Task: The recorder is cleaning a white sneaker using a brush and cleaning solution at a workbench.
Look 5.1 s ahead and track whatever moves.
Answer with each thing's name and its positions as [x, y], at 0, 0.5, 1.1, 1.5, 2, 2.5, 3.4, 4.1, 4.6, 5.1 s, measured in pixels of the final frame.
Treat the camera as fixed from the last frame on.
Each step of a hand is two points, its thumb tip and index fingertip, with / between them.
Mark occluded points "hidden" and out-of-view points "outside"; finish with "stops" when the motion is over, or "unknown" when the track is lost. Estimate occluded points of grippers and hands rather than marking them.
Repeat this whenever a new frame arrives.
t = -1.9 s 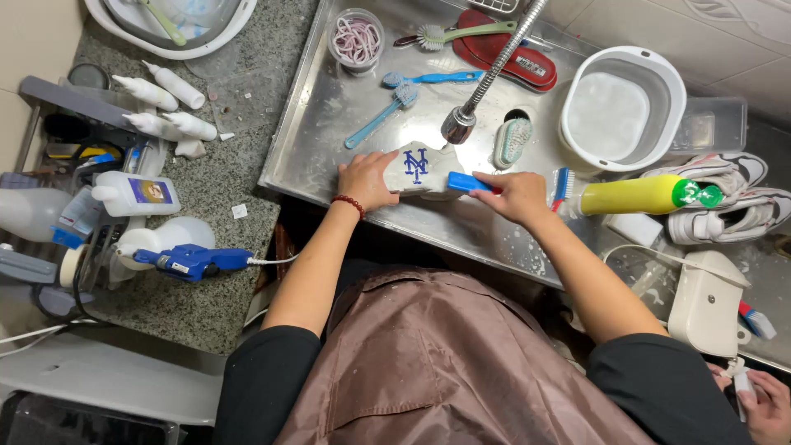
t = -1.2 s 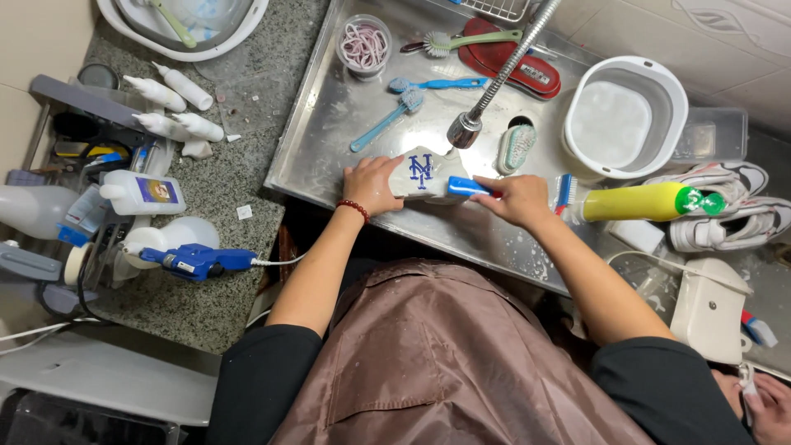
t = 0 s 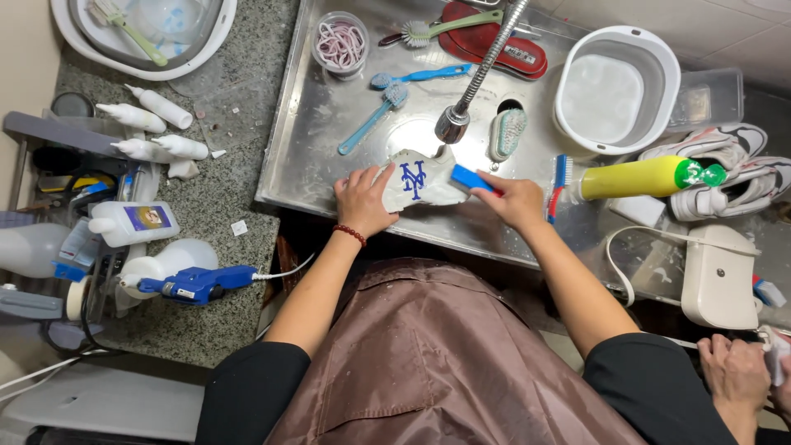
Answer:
blue scrub brush with red handle: [476, 182] [481, 181] [476, 177] [473, 165] [473, 181] [449, 188] [431, 188] [448, 191] [453, 184] [440, 201]
left hand: [395, 216]/[393, 166] [395, 213]/[392, 165] [394, 214]/[391, 168] [396, 215]/[389, 171] [392, 215]/[386, 168] [389, 215]/[382, 167] [383, 215]/[375, 176] [398, 217]/[389, 183] [392, 217]/[386, 180] [372, 207]/[386, 174]
right hand: [473, 193]/[480, 175] [477, 190]/[486, 175] [476, 184]/[484, 181] [476, 171]/[479, 176] [470, 189]/[479, 178] [451, 203]/[456, 181] [432, 201]/[436, 180] [449, 206]/[457, 184] [453, 198]/[462, 176] [445, 214]/[442, 190]

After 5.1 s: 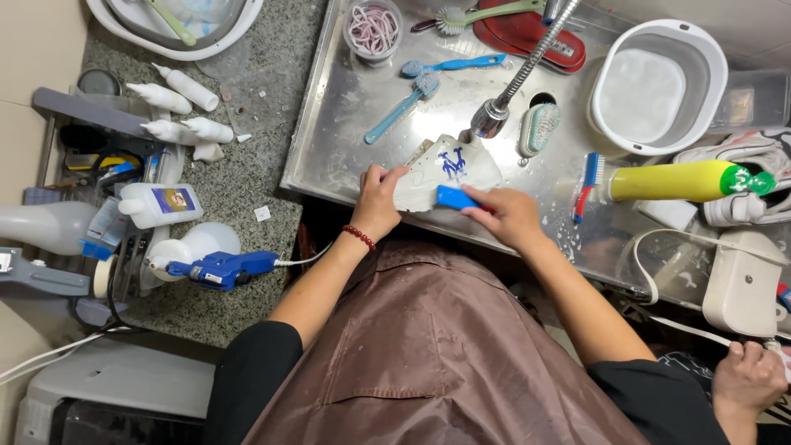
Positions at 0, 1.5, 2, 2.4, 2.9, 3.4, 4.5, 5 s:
blue scrub brush with red handle: [461, 200] [487, 196] [475, 199] [489, 194] [495, 187] [456, 196] [450, 203] [487, 216]
left hand: [391, 203]/[407, 170] [386, 199]/[406, 167] [398, 200]/[407, 167] [403, 204]/[402, 168] [407, 205]/[402, 170] [386, 198]/[406, 166] [408, 185]/[427, 168] [436, 211]/[448, 175]
right hand: [465, 214]/[464, 190] [490, 209]/[494, 187] [474, 211]/[480, 188] [485, 205]/[497, 187] [489, 197]/[504, 180] [459, 209]/[458, 186] [452, 218]/[453, 189] [485, 231]/[491, 204]

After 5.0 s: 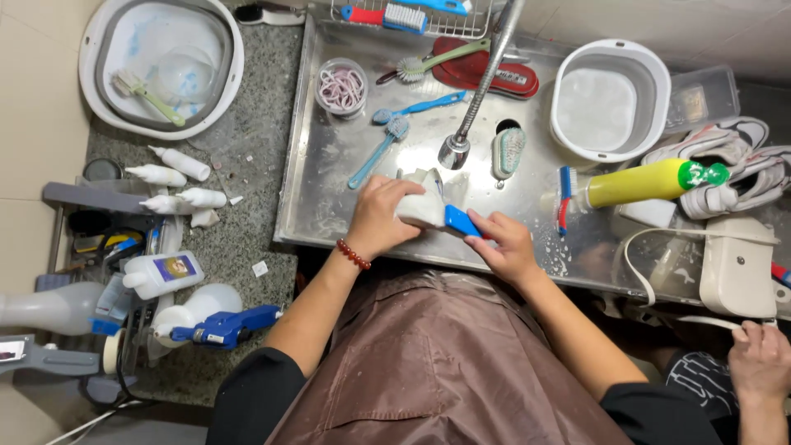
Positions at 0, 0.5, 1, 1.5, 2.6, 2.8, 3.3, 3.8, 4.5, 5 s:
white sneaker with blue NY logo: [428, 200] [423, 205] [424, 190] [435, 192] [407, 201] [406, 201] [401, 200] [400, 200] [406, 197] [385, 205]
blue scrub brush with red handle: [466, 225] [450, 220] [438, 217] [474, 221] [436, 229] [411, 226] [430, 218] [413, 228] [392, 224] [431, 211]
left hand: [417, 227]/[421, 192] [426, 232]/[426, 197] [438, 231]/[434, 197] [443, 221]/[440, 184] [393, 235]/[394, 202] [389, 222]/[387, 194] [387, 230]/[380, 203] [382, 227]/[385, 197] [398, 230]/[385, 197] [360, 234]/[352, 200]
right hand: [467, 240]/[468, 213] [452, 235]/[456, 207] [445, 233]/[448, 204] [472, 237]/[481, 211] [438, 245]/[441, 218] [418, 242]/[419, 217] [431, 232]/[433, 207] [419, 243]/[419, 218] [403, 240]/[398, 214] [434, 224]/[436, 204]

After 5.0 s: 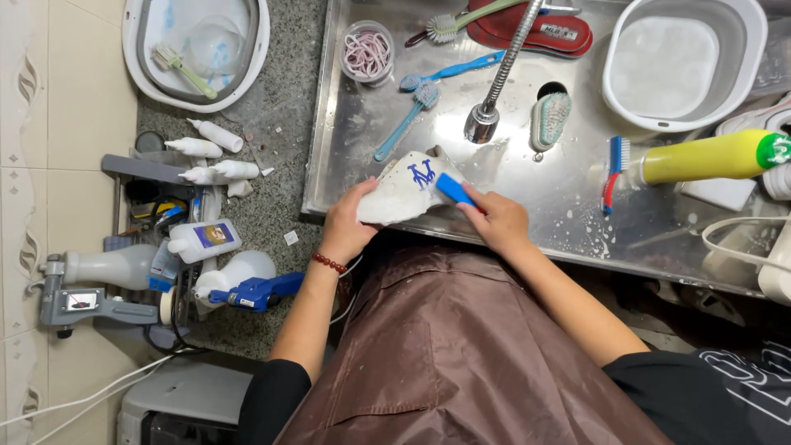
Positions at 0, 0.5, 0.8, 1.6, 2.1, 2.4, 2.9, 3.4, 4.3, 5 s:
white sneaker with blue NY logo: [409, 188] [415, 187] [420, 186] [422, 185] [427, 186] [438, 179] [441, 173] stops
blue scrub brush with red handle: [459, 194] [442, 202] [431, 210] [411, 227] [449, 217] [451, 213] [473, 199] [472, 195] [468, 182] [445, 201]
left hand: [383, 217]/[375, 182] [379, 218]/[386, 184] [380, 215]/[389, 186] [386, 213]/[399, 189] [376, 218]/[400, 189] [390, 217]/[411, 187] [399, 219]/[414, 186] [402, 222]/[414, 190] [402, 221]/[406, 188] [400, 220]/[407, 186]
right hand: [461, 208]/[464, 187] [444, 218]/[447, 194] [437, 225]/[435, 202] [422, 238]/[410, 216] [456, 233]/[453, 209] [458, 230]/[459, 207] [473, 216]/[478, 194] [473, 211]/[478, 187] [472, 201]/[475, 177] [457, 210]/[461, 187]

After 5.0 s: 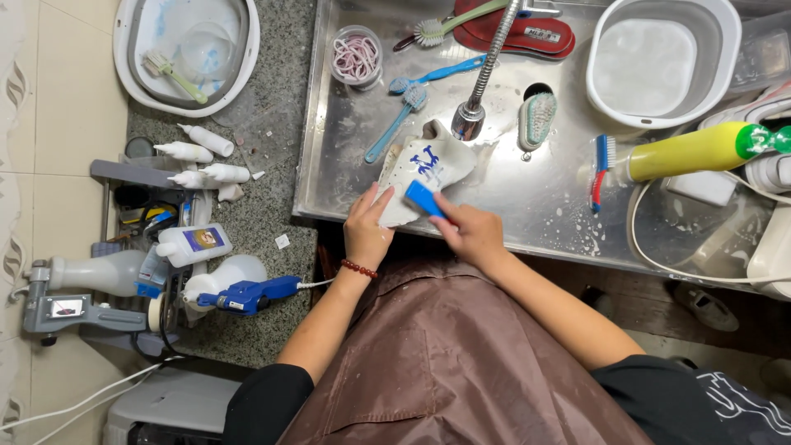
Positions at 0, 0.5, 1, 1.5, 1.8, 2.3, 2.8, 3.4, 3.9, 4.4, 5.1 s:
white sneaker with blue NY logo: [423, 172] [424, 165] [434, 182] [449, 179] [450, 176] [443, 174] [450, 167] [459, 169] [463, 198] [462, 188] [456, 185]
blue scrub brush with red handle: [429, 201] [447, 199] [464, 189] [491, 188] [493, 195] [461, 184] [493, 185] [490, 179] [475, 197] [470, 178] [483, 182]
left hand: [384, 222]/[391, 187] [385, 207]/[391, 178] [455, 202]/[445, 167] [462, 200]/[458, 165] [459, 196]/[452, 164] [459, 198]/[445, 159] [457, 187]/[444, 151] [475, 203]/[461, 142] [477, 221]/[479, 159] [487, 208]/[476, 147] [480, 193]/[451, 148]
right hand: [441, 211]/[444, 188] [453, 218]/[446, 194] [476, 213]/[477, 184] [493, 207]/[498, 179] [493, 211]/[497, 184] [467, 201]/[470, 176] [491, 205]/[497, 179] [491, 202]/[500, 173] [494, 207]/[492, 181] [485, 200]/[484, 174] [483, 205]/[484, 179]

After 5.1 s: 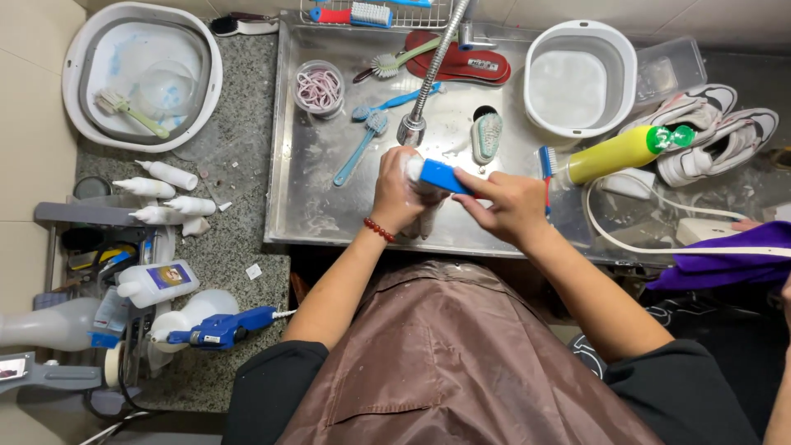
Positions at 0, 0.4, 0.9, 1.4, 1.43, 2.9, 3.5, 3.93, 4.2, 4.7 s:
white sneaker with blue NY logo: [424, 189] [424, 199] [412, 189] [416, 195] [417, 198] [380, 212] [370, 209] [366, 207] stops
blue scrub brush with red handle: [449, 179] [431, 180] [443, 174] [411, 187] [419, 182] [374, 189] [375, 180] [385, 178] [383, 183] [400, 193]
left hand: [446, 195]/[416, 155] [444, 193]/[413, 158] [441, 185]/[405, 153] [433, 178]/[409, 156] [432, 180]/[405, 158] [378, 212]/[357, 186] [367, 207]/[345, 185] [358, 209]/[336, 191] [355, 208]/[334, 190] [348, 210]/[329, 193]
right hand: [451, 201]/[449, 176] [447, 199]/[443, 174] [446, 194]/[438, 168] [426, 201]/[416, 176] [432, 198]/[422, 173] [395, 200]/[390, 179] [387, 196]/[379, 177] [397, 188]/[391, 171] [397, 191]/[392, 172] [408, 194]/[400, 176]

